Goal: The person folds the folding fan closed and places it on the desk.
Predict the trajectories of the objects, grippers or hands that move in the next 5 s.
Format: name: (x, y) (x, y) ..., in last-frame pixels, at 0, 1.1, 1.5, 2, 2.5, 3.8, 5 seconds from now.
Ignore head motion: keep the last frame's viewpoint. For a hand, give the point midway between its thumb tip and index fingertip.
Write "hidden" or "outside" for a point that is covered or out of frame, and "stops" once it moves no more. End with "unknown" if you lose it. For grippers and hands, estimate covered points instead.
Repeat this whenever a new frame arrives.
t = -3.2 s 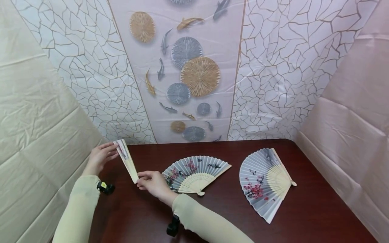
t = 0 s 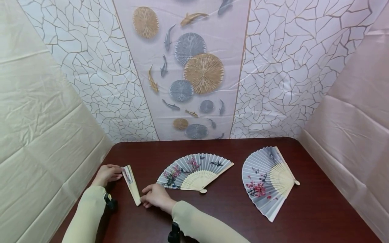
closed bamboo folding fan: (132, 184) (121, 181) stops
left hand: (127, 168) (148, 157) (157, 158) (165, 162) (166, 167) (166, 171) (167, 172)
right hand: (145, 196) (181, 165) (200, 157) (219, 157) (227, 163) (222, 172) (227, 167)

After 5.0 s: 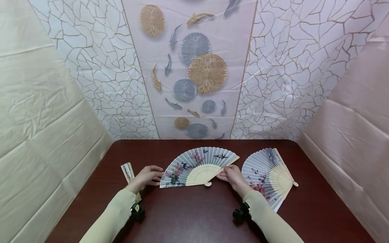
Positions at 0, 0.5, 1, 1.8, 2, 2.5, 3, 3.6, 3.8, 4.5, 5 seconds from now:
folding fan with birds and pink blossoms: (200, 165) (202, 155) (203, 143) (205, 118) (206, 112) (209, 102) (208, 98) (208, 97) (209, 98) (211, 98) (206, 102)
left hand: (168, 171) (169, 164) (168, 152) (164, 128) (163, 123) (161, 115) (160, 116) (160, 117) (161, 116) (167, 118) (176, 119)
right hand: (227, 167) (230, 158) (232, 146) (238, 125) (239, 120) (244, 115) (245, 115) (246, 117) (247, 117) (247, 120) (243, 121)

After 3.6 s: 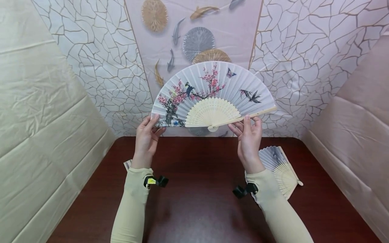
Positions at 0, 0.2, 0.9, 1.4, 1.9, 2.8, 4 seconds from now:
folding fan with birds and pink blossoms: (212, 95) (213, 96) (213, 96) (208, 100) (207, 102) (208, 105) (208, 109)
left hand: (163, 115) (164, 114) (170, 116) (179, 117) (177, 117) (179, 117) (183, 121)
right hand: (251, 115) (252, 115) (252, 118) (248, 119) (244, 121) (235, 122) (234, 124)

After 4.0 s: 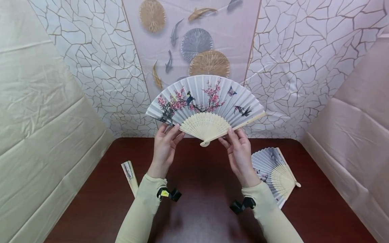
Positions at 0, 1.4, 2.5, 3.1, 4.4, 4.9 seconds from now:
folding fan with birds and pink blossoms: (205, 110) (206, 114) (206, 119) (208, 121) (204, 128) (204, 130)
left hand: (181, 122) (185, 121) (190, 124) (192, 127) (192, 131) (193, 132)
right hand: (232, 125) (230, 128) (229, 130) (228, 132) (222, 136) (221, 137)

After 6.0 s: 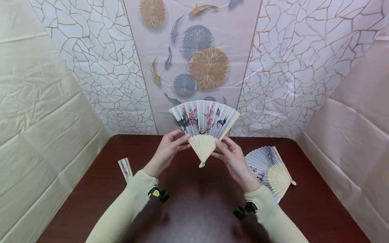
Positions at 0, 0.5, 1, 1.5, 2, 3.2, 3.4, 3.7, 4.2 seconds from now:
folding fan with birds and pink blossoms: (203, 132) (202, 136) (202, 140) (200, 141) (201, 143) (201, 146) stops
left hand: (194, 133) (194, 136) (195, 140) (193, 141) (195, 142) (196, 145) stops
right hand: (219, 139) (217, 142) (217, 146) (214, 147) (213, 148) (211, 150) stops

